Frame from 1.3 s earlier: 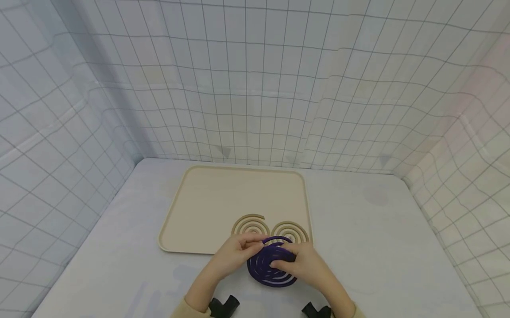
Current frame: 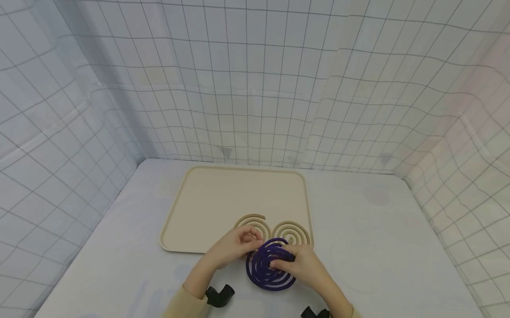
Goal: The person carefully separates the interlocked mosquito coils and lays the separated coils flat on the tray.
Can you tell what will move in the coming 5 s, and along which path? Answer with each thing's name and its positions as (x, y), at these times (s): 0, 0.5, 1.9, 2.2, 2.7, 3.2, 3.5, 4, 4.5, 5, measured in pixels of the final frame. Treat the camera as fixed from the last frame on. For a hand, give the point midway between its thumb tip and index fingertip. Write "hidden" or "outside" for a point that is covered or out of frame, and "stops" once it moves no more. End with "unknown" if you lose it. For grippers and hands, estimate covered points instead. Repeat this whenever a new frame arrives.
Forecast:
left hand: (255, 242) (256, 243) (255, 246) (253, 246) (256, 248) (252, 250) (255, 249) (251, 253) (255, 249) (250, 246)
right hand: (263, 263) (261, 263) (263, 264) (263, 262) (257, 262) (259, 261) (258, 262) (262, 259) (259, 259) (265, 249)

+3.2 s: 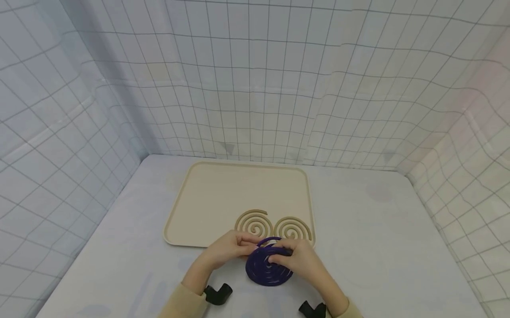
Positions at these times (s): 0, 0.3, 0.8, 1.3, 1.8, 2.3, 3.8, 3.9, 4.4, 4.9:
purple spiral mosquito coil: (268, 261) (268, 259) (267, 260) (267, 261) (267, 264) (263, 253) (232, 192) stops
purple spiral mosquito coil: (270, 265) (270, 264) (270, 265) (270, 264) (271, 256) (280, 234) (289, 194) stops
left hand: (254, 245) (257, 244) (253, 247) (257, 244) (252, 241) (241, 235) (209, 195) (210, 194) stops
right hand: (261, 256) (260, 256) (264, 254) (261, 254) (267, 244) (280, 226) (288, 195) stops

